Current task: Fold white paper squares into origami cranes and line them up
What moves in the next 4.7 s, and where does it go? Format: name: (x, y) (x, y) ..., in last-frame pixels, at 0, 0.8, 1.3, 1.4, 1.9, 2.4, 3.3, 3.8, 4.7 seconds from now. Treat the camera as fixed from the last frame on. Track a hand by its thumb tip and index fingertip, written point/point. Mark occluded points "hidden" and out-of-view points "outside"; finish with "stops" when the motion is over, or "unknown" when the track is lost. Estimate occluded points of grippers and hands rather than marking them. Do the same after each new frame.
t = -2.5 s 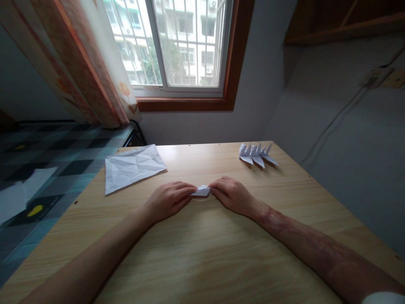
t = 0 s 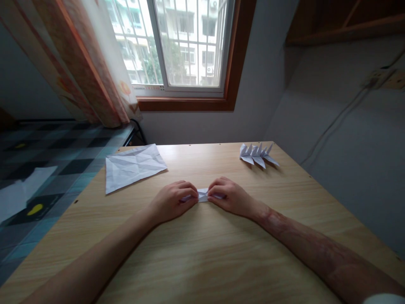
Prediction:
left hand: (197, 198)/(199, 202) (198, 200)/(201, 203) (200, 201)/(201, 202) (199, 200)/(201, 201) (199, 196)/(200, 199) (200, 195)/(203, 198) (202, 199)/(205, 201) (203, 200)/(206, 202) (204, 190)/(201, 187)
right hand: (209, 199)/(208, 200) (210, 199)/(206, 198) (209, 199)/(203, 198) (208, 200)/(203, 199) (208, 196)/(206, 198) (209, 195)/(206, 196) (209, 199)/(208, 199) (208, 201)/(208, 201) (210, 188)/(208, 187)

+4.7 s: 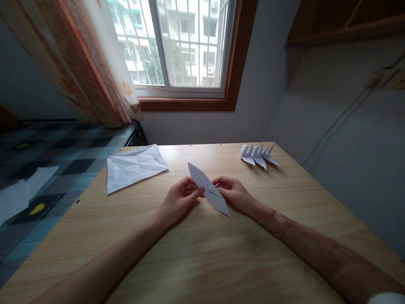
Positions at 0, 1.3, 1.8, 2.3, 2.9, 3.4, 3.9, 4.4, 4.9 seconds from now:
left hand: (206, 190)/(202, 187) (208, 196)/(207, 196) (205, 189)/(197, 178) (206, 191)/(206, 190) (205, 192)/(207, 189) (209, 195)/(209, 184) (205, 191)/(207, 191) (208, 193)/(208, 196) (201, 185)/(198, 193)
right hand: (212, 189)/(210, 187) (208, 198)/(210, 197) (209, 195)/(212, 186) (209, 195)/(207, 190) (213, 192)/(207, 193) (210, 193)/(208, 183) (208, 194)/(207, 192) (210, 191)/(210, 196) (212, 187)/(214, 196)

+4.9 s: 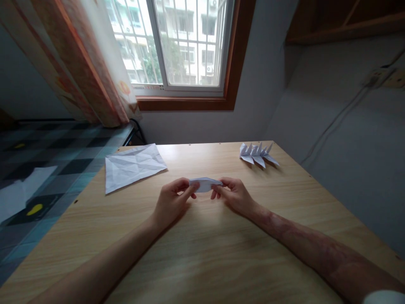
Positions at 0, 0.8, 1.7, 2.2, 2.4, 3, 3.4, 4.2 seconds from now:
white paper origami crane: (205, 185) (208, 193) (206, 193) (202, 193) stops
left hand: (200, 185)/(196, 193) (206, 197)/(207, 194) (204, 191)/(203, 201) (200, 189)/(200, 197) (199, 189)/(200, 197) (201, 189)/(200, 198) (201, 188)/(201, 197) (201, 187)/(203, 194)
right hand: (211, 186)/(213, 195) (215, 187)/(211, 181) (214, 189)/(217, 180) (213, 190)/(214, 184) (213, 190)/(214, 184) (215, 188)/(214, 185) (215, 189)/(216, 190) (212, 190)/(216, 191)

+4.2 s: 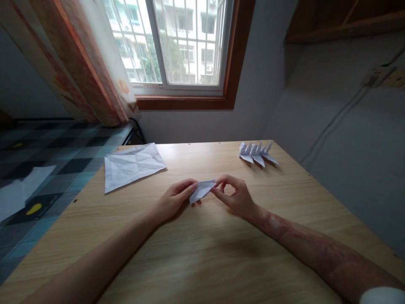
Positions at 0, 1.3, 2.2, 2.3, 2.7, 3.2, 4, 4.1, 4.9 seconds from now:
white paper origami crane: (201, 191) (202, 195) (209, 188) (208, 188) (209, 186) (206, 186) (209, 193) (209, 193) (205, 190)
left hand: (200, 186)/(202, 193) (205, 192)/(202, 201) (203, 188)/(203, 197) (203, 187)/(203, 196) (203, 189)/(203, 195) (200, 190)/(202, 199) (204, 195)/(199, 205) (203, 194)/(198, 204) (203, 203)/(202, 203)
right hand: (211, 189)/(215, 190) (210, 190)/(210, 189) (216, 185)/(216, 184) (216, 185)/(216, 185) (216, 189)/(215, 187) (220, 179)/(218, 174) (221, 186)/(212, 173) (222, 196)/(212, 171) (211, 184)/(217, 172)

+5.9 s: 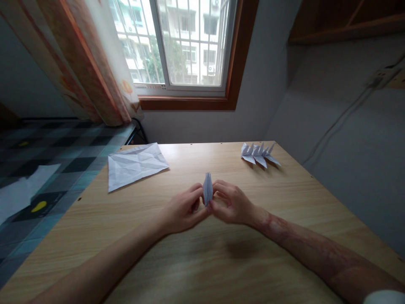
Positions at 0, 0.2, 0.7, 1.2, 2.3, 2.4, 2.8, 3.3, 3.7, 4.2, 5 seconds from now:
left hand: (211, 209)/(211, 205) (208, 202)/(209, 201) (207, 197)/(203, 198) (208, 193)/(203, 191) (206, 192)/(206, 193) (206, 191)/(206, 193) (206, 192)/(205, 192) (209, 198)/(207, 190) (207, 197)/(206, 192) (206, 193)/(205, 193) (207, 193)/(201, 200)
right hand: (211, 204)/(208, 202) (213, 198)/(210, 201) (211, 195)/(215, 195) (212, 195)/(211, 178) (212, 201)/(205, 203) (213, 200)/(205, 202) (212, 197)/(206, 191) (210, 197)/(214, 169) (208, 196)/(211, 195) (209, 194)/(210, 196) (209, 198)/(216, 204)

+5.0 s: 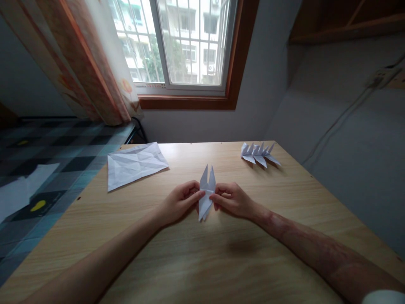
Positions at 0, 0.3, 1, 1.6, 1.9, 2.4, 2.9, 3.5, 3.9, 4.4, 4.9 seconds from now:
white paper origami crane: (207, 193) (205, 199) (205, 200) (206, 197) (206, 198) (206, 197) (204, 193) (205, 189) (209, 184) (208, 180) (208, 180)
left hand: (207, 193)/(201, 199) (206, 194)/(200, 202) (206, 194)/(199, 202) (206, 193)/(199, 201) (206, 194)/(200, 203) (207, 195)/(201, 203) (203, 187)/(200, 197) (203, 186)/(200, 188) (203, 190)/(206, 189) (196, 185)/(200, 184) (195, 185)/(199, 184)
right hand: (209, 197)/(217, 203) (219, 180)/(217, 175) (219, 182)/(218, 180) (220, 179)/(222, 182) (219, 181)/(223, 181) (218, 183)/(221, 180) (222, 176)/(220, 177) (214, 192)/(210, 197) (215, 187)/(213, 189) (217, 183)/(215, 184) (217, 183)/(215, 184)

